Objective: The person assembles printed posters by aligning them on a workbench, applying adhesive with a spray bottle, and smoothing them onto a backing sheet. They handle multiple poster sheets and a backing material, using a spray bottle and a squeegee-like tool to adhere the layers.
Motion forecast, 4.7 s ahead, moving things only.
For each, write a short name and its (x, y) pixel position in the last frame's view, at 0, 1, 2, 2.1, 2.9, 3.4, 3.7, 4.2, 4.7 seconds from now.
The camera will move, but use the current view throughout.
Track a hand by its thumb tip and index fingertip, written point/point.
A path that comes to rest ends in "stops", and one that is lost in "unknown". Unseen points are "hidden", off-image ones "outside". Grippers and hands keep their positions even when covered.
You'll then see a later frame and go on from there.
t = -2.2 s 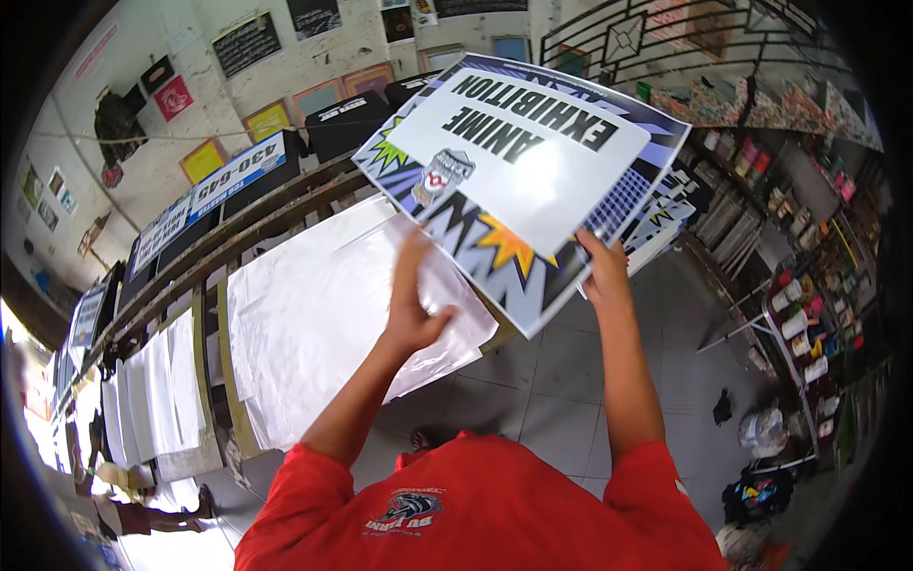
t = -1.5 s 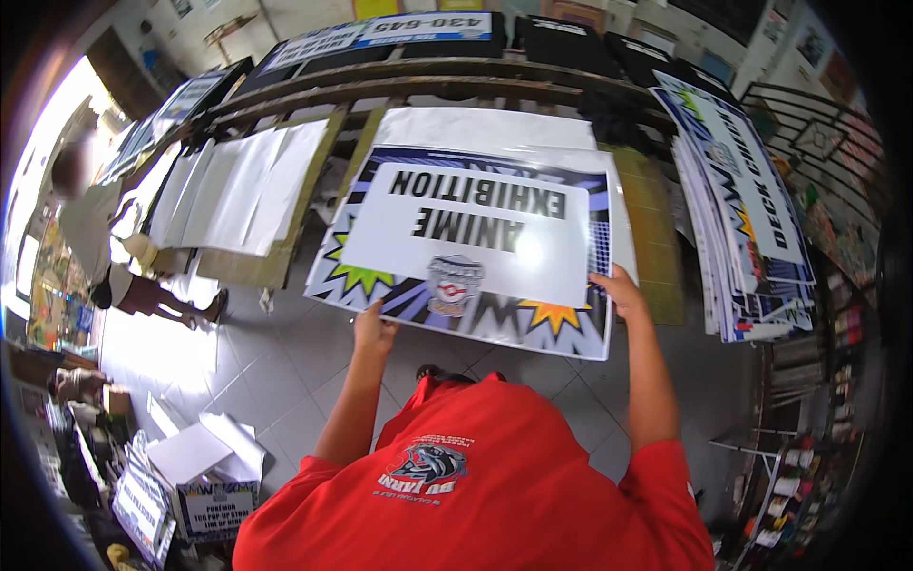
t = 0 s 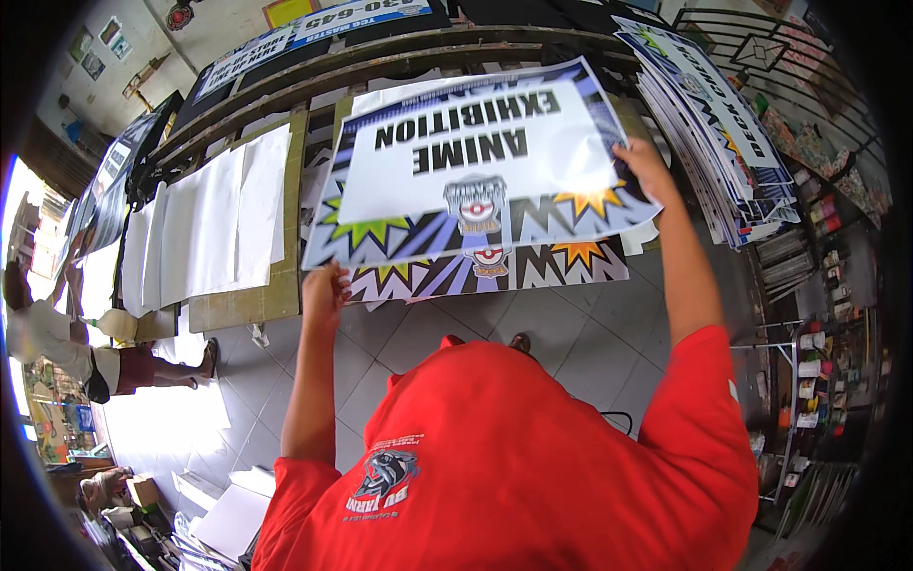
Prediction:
glossy Anime Exhibition poster: (471, 157) (473, 195) (475, 208) (474, 207) (472, 205) (460, 207) (456, 194) (469, 212) (455, 177)
left hand: (332, 260)/(337, 269) (350, 290)/(356, 300) (347, 304)/(352, 312) (344, 307)/(348, 316) (337, 261)/(350, 261) (328, 273)/(342, 269) (322, 278)/(331, 280) (351, 186)/(357, 183) (317, 143)/(324, 131)
right hand: (611, 147)/(604, 147) (612, 246)/(621, 231) (519, 299)/(530, 261) (518, 302)/(530, 263) (535, 295)/(537, 295) (529, 310)/(527, 295) (530, 302)/(529, 289) (525, 303)/(531, 293) (519, 301)/(527, 291)

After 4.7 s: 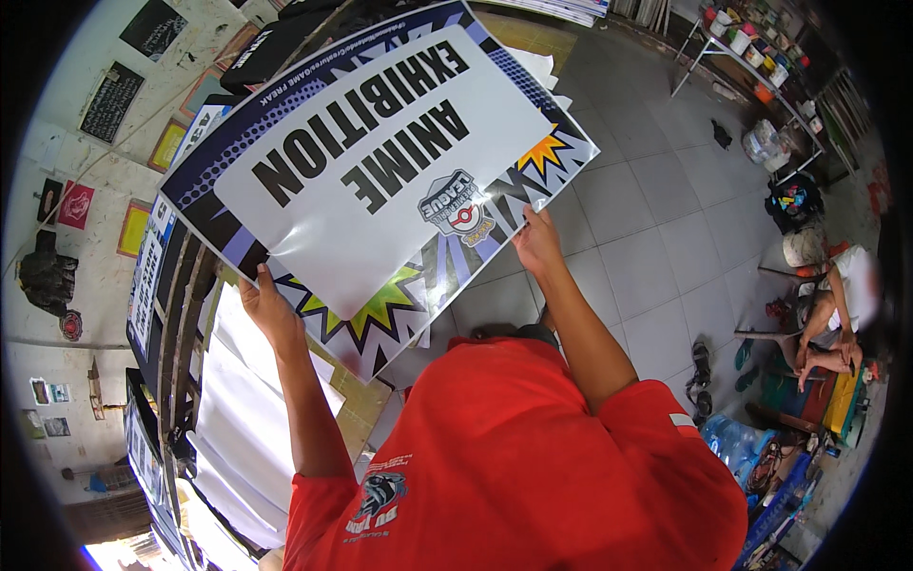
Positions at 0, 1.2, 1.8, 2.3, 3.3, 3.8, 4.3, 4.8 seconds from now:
glossy Anime Exhibition poster: (388, 171) (341, 193) (413, 211) (421, 189) (631, 54) (501, 24) (207, 257) (187, 200)
Anime Exhibition backing poster: (409, 75) (409, 75) (409, 75) (409, 75) hidden hidden (259, 224) (225, 187)
left hand: (262, 264)/(257, 251) (212, 347)/(207, 333) (344, 319)/(342, 310) (366, 301)/(355, 299) (501, 127)/(503, 129) (475, 169)/(470, 160) (250, 336)/(251, 324) (197, 227)/(207, 216)
right hand: (527, 206)/(523, 195) (435, 149)/(442, 143) (516, 204)/(525, 196) (509, 188)/(510, 179) (727, 164)/(718, 152) (646, 45)/(635, 42) (449, 131)/(445, 129) (535, 166)/(536, 162)

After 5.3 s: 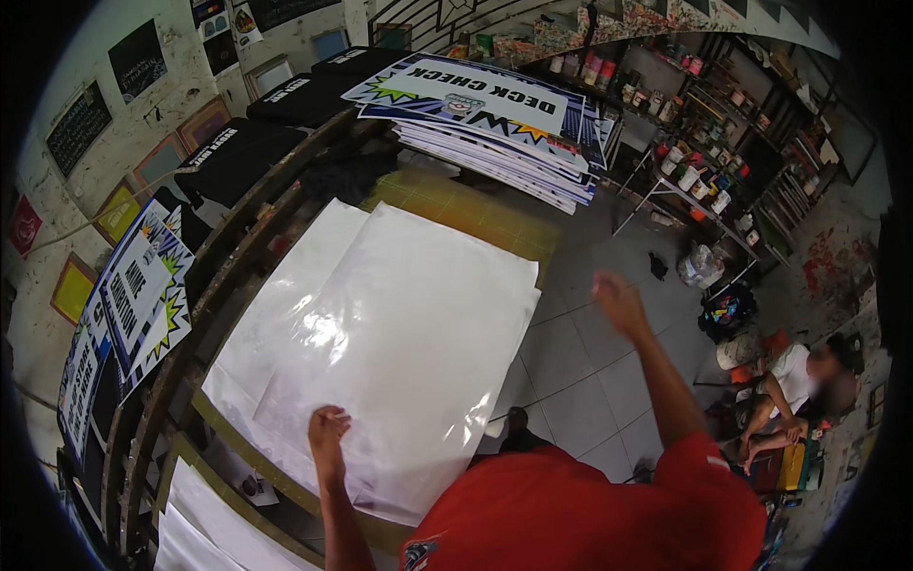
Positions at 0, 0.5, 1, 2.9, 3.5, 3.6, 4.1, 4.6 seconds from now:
glossy Deck Check poster: (478, 97) (478, 97) (484, 97) (452, 57) (448, 152) (450, 156) (364, 234) (308, 348)
Deck Check backing poster: hidden hidden hidden hidden (554, 221) (550, 240) (495, 367) (464, 500)
left hand: (334, 415)/(335, 409) (472, 268)/(458, 252) (533, 175)/(539, 147) (469, 53)/(446, 54) (467, 284)/(446, 251) (447, 308)/(416, 280) (376, 458)/(349, 450) outside/(320, 563)
right hand: (596, 289)/(596, 279) (563, 183)/(563, 152) (586, 171)/(585, 162) (525, 142)/(524, 133) (576, 125)/(551, 124) (572, 139)/(546, 132) (532, 251)/(507, 231) (498, 381)/(470, 352)

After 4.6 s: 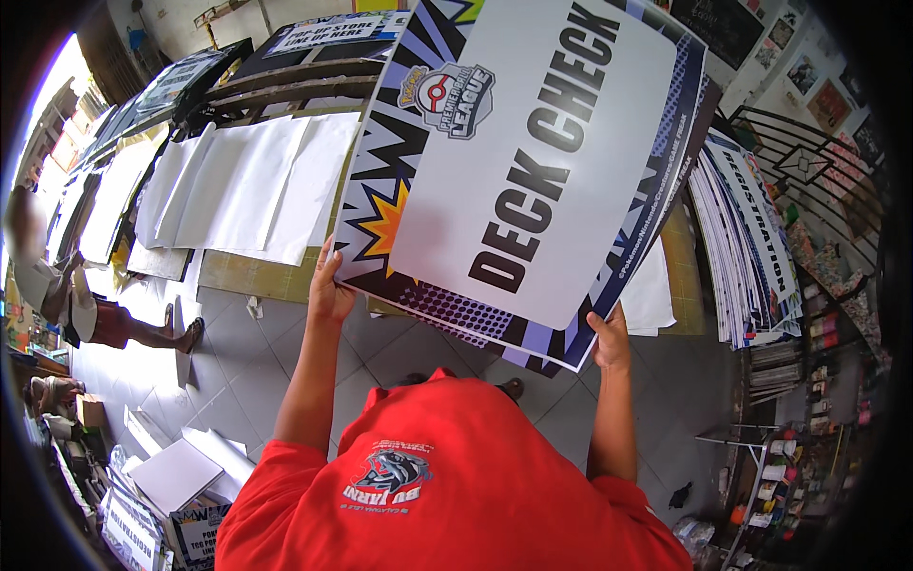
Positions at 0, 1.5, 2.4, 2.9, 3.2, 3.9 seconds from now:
glossy Deck Check poster: (528, 164) (504, 240) (575, 269) (677, 276) (620, 234) (516, 215)
Deck Check backing poster: (464, 334) hidden (412, 235) (502, 144) (517, 109) (392, 135)
left hand: (338, 254)/(337, 234) (344, 203)/(353, 195) (354, 206)/(367, 206) (398, 228)/(407, 223) (433, 286)/(449, 276) (431, 391)/(453, 360)
right hand: (587, 315)/(596, 284) (577, 338)/(585, 326) (623, 352)/(628, 344) (723, 369)/(723, 359) (720, 282)/(724, 271) (617, 189)/(610, 182)

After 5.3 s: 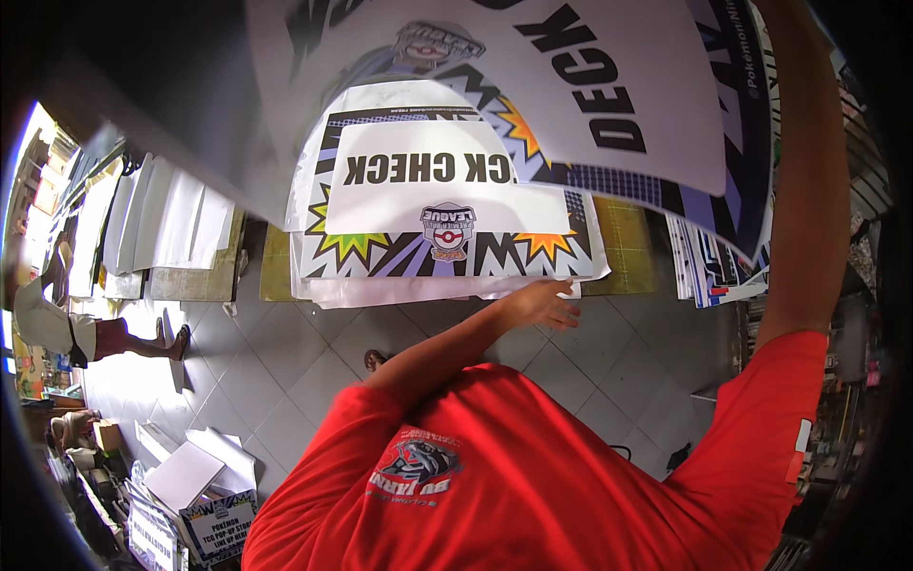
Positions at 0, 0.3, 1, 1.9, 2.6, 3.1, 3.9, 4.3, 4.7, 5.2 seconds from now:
glossy Deck Check poster: hidden hidden (188, 267) (160, 231) (173, 223) (175, 223) (167, 226) stops
left hand: (556, 273)/(558, 281) (360, 228)/(325, 213) (158, 343)/(161, 331) (151, 296)/(157, 294) (147, 292)/(152, 294) (158, 284)/(160, 281) (226, 276)/(230, 263) stops

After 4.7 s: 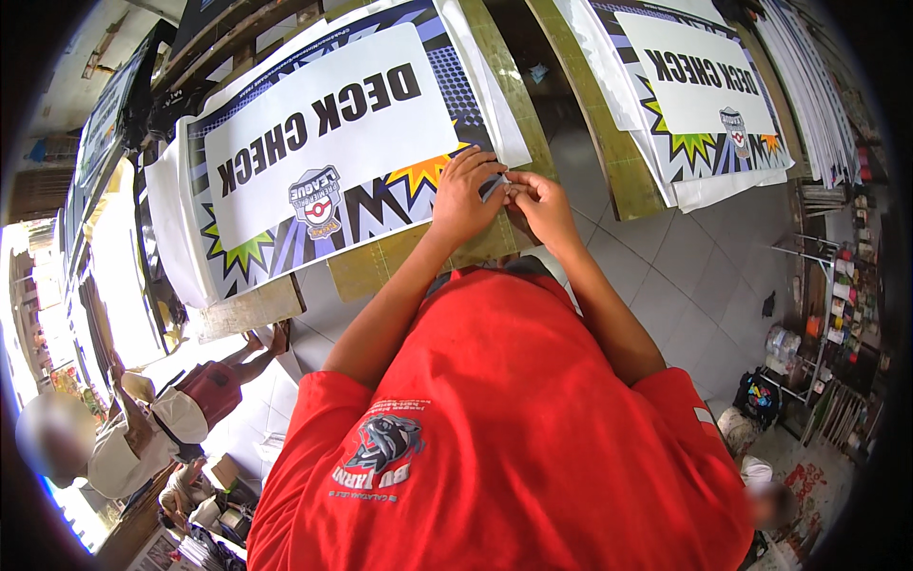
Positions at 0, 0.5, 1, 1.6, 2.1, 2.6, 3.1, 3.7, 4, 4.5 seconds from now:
left hand: (500, 187)/(499, 168) (501, 187)/(500, 168) (501, 186)/(500, 168) (500, 187)/(500, 169) (498, 189)/(499, 170) (499, 185)/(499, 169) (498, 184)/(497, 170) (484, 183)/(480, 174) (486, 185)/(483, 174) (433, 172)/(434, 178)
right hand: (513, 192)/(505, 179) (514, 192)/(504, 176) (512, 191)/(504, 187) (509, 190)/(502, 193) (510, 192)/(502, 193) (508, 190)/(500, 191) (509, 190)/(500, 191) (493, 179)/(489, 186) (494, 179)/(490, 187) (505, 184)/(507, 188)

